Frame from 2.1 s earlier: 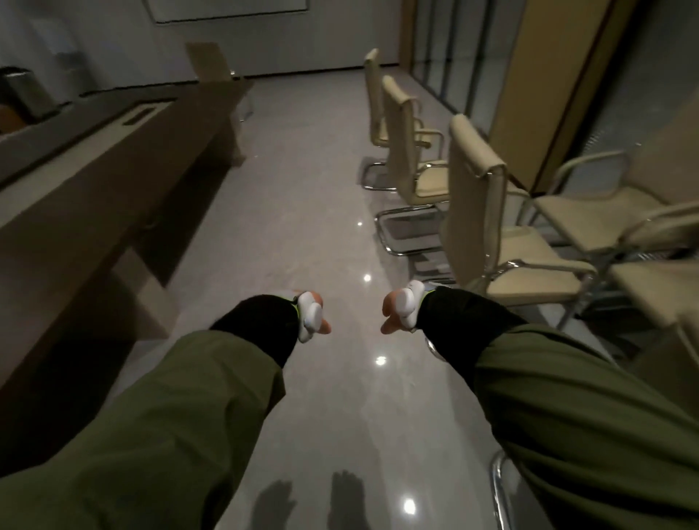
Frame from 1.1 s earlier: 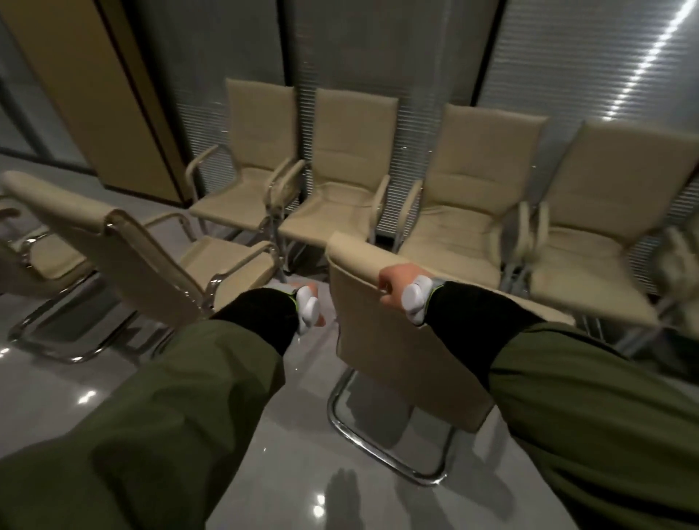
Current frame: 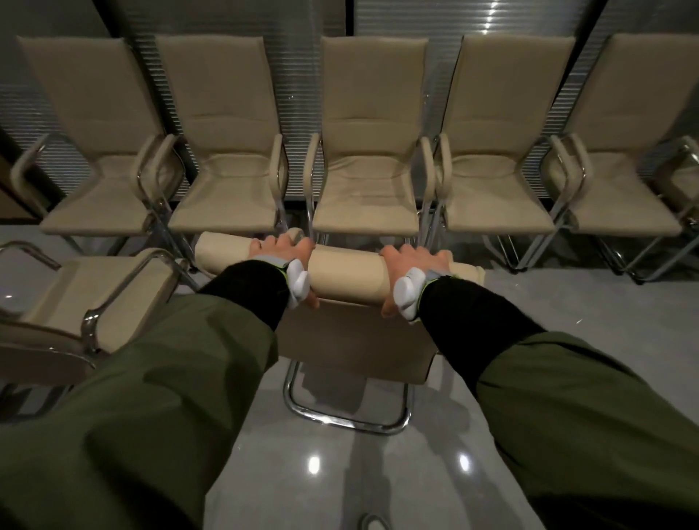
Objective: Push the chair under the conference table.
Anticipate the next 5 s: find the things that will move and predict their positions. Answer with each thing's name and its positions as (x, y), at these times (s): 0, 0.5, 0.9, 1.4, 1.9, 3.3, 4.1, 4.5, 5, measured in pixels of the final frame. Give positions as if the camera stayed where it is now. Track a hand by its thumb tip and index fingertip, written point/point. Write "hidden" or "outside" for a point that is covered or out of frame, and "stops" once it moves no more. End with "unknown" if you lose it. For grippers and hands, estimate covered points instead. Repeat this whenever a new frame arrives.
beige chair with chrome frame: (347, 319) (421, 378) (455, 473) hidden hidden outside outside outside outside
left hand: (317, 306)/(309, 249) (318, 322)/(304, 271) (315, 354)/(288, 299) (300, 424)/(263, 366) (301, 489)/(252, 436) outside outside outside outside
right hand: (388, 314)/(387, 261) (397, 334)/(390, 277) (397, 346)/(378, 287) (390, 388)/(363, 326) (391, 426)/(352, 360) (447, 513)/(373, 477) (461, 525)/outside (453, 525)/outside (522, 527)/outside

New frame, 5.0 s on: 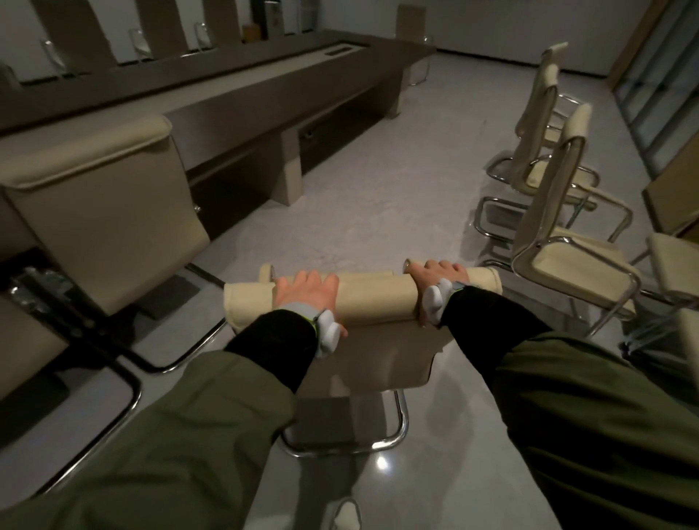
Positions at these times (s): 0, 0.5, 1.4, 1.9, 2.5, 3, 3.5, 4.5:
beige chair with chrome frame: (366, 341) (358, 360) (382, 262) (373, 235) (344, 196) (334, 173) (335, 156) (296, 134)
left hand: (344, 332)/(331, 288) (325, 336)/(317, 304) (362, 262)/(340, 227) (355, 232)/(334, 204) (329, 194)/(312, 170) (322, 168)/(305, 149) (328, 149)/(309, 132) (286, 126)/(272, 113)
right hand: (421, 315)/(410, 277) (412, 328)/(395, 281) (412, 238)/(392, 214) (400, 212)/(383, 193) (367, 179)/(356, 162) (354, 159)/(341, 143) (351, 137)/(337, 123) (310, 117)/(297, 106)

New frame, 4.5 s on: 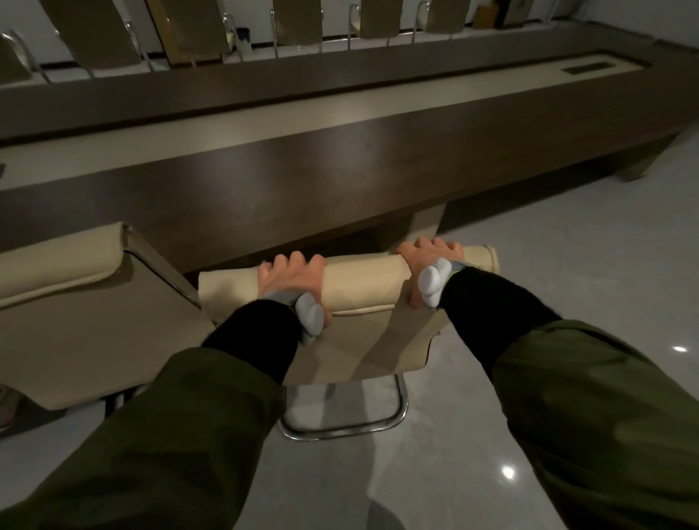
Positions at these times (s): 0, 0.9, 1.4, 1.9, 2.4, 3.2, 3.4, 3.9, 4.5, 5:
beige chair with chrome frame: (355, 326) (376, 246) (368, 223) (362, 213) (367, 216) (361, 200) (352, 201) (352, 201) (352, 201) hidden
left hand: (331, 317)/(324, 270) (366, 235)/(346, 202) (361, 213)/(341, 181) (354, 198)/(337, 173) (368, 201)/(339, 176) (441, 182)/(431, 166) (478, 216)/(466, 213) (577, 267)/(571, 261) outside outside
right hand: (406, 296)/(396, 255) (421, 212)/(403, 186) (403, 178)/(397, 162) (397, 177)/(381, 154) (402, 180)/(393, 158) (464, 207)/(464, 184) (509, 232)/(515, 221) (617, 300)/(625, 292) outside outside

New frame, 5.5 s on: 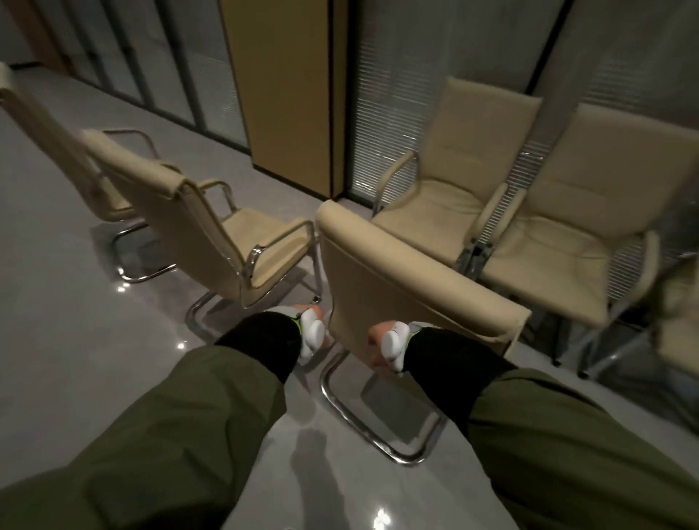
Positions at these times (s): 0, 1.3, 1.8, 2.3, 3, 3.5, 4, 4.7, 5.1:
beige chair with chrome frame: (410, 306) (402, 305) (399, 318) (401, 349) (391, 404) (375, 452) outside outside outside
left hand: (323, 338)/(315, 328) (378, 282)/(391, 245) (376, 297)/(384, 257) (375, 332)/(375, 282) (374, 403)/(348, 342) (345, 466)/(320, 394) outside/(314, 493) outside outside
right hand: (370, 358)/(374, 341) (418, 309)/(441, 268) (419, 327)/(440, 279) (427, 355)/(437, 302) (445, 397)/(424, 339) (429, 440)/(405, 374) (449, 524)/(408, 441) outside/(418, 482) outside/(412, 496)

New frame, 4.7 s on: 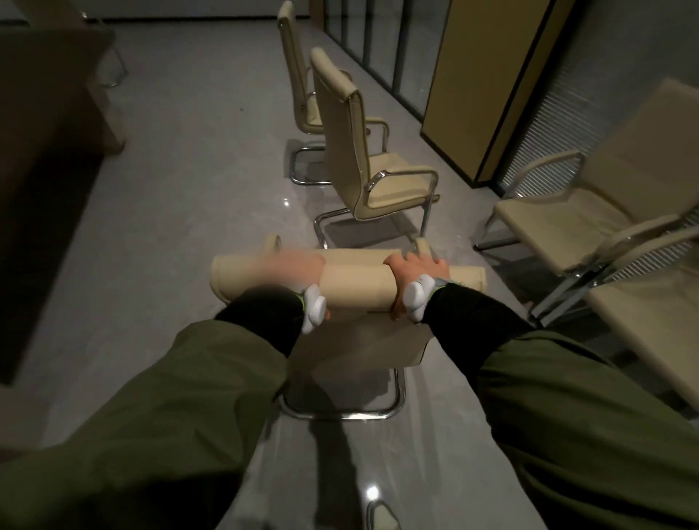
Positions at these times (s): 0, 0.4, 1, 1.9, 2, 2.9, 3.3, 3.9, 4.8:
beige chair with chrome frame: (352, 319) (359, 330) (369, 381) (414, 421) (419, 420) (397, 390) (372, 358) (302, 325) (219, 253)
left hand: (328, 316)/(316, 268) (336, 329)/(312, 280) (335, 387)/(309, 340) (374, 438)/(342, 394) (388, 446)/(348, 397) (379, 417)/(319, 384) (359, 378)/(300, 349) (286, 341)/(234, 313) (196, 264)/(158, 239)
right hand: (394, 314)/(389, 267) (397, 313)/(381, 270) (409, 354)/(380, 304) (451, 393)/(411, 343) (458, 385)/(415, 342) (408, 334)/(365, 313) (384, 308)/(341, 290) (322, 282)/(282, 262) (236, 220)/(203, 202)

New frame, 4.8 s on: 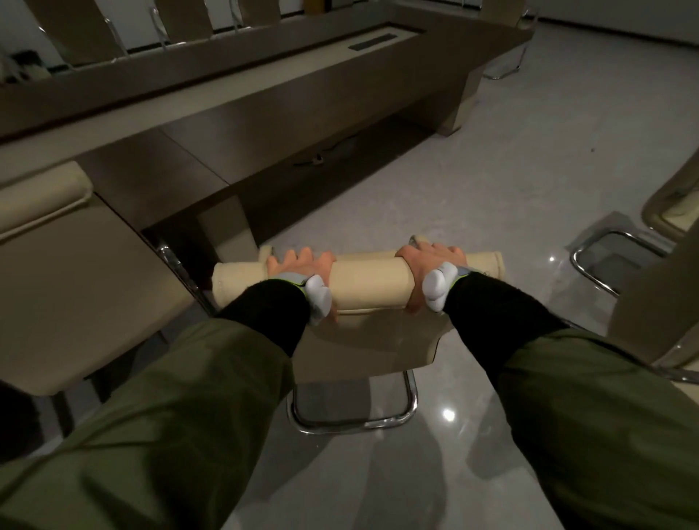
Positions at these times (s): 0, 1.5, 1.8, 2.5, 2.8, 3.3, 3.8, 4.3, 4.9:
beige chair with chrome frame: (360, 325) (399, 193) (384, 174) (382, 140) (388, 126) (377, 114) (344, 108) (331, 102) (334, 107)
left hand: (330, 320)/(330, 268) (387, 190)/(365, 163) (370, 170)/(351, 146) (373, 136)/(352, 117) (380, 123)/(356, 107) (372, 111)/(348, 98) (334, 107)/(314, 91) (322, 102)/(302, 88) (325, 106)/(308, 91)
right hand: (409, 308)/(399, 263) (425, 173)/(409, 153) (407, 156)/(392, 139) (400, 125)/(380, 109) (404, 109)/(382, 98) (392, 97)/(373, 88) (360, 94)/(341, 84) (348, 89)/(327, 79) unknown

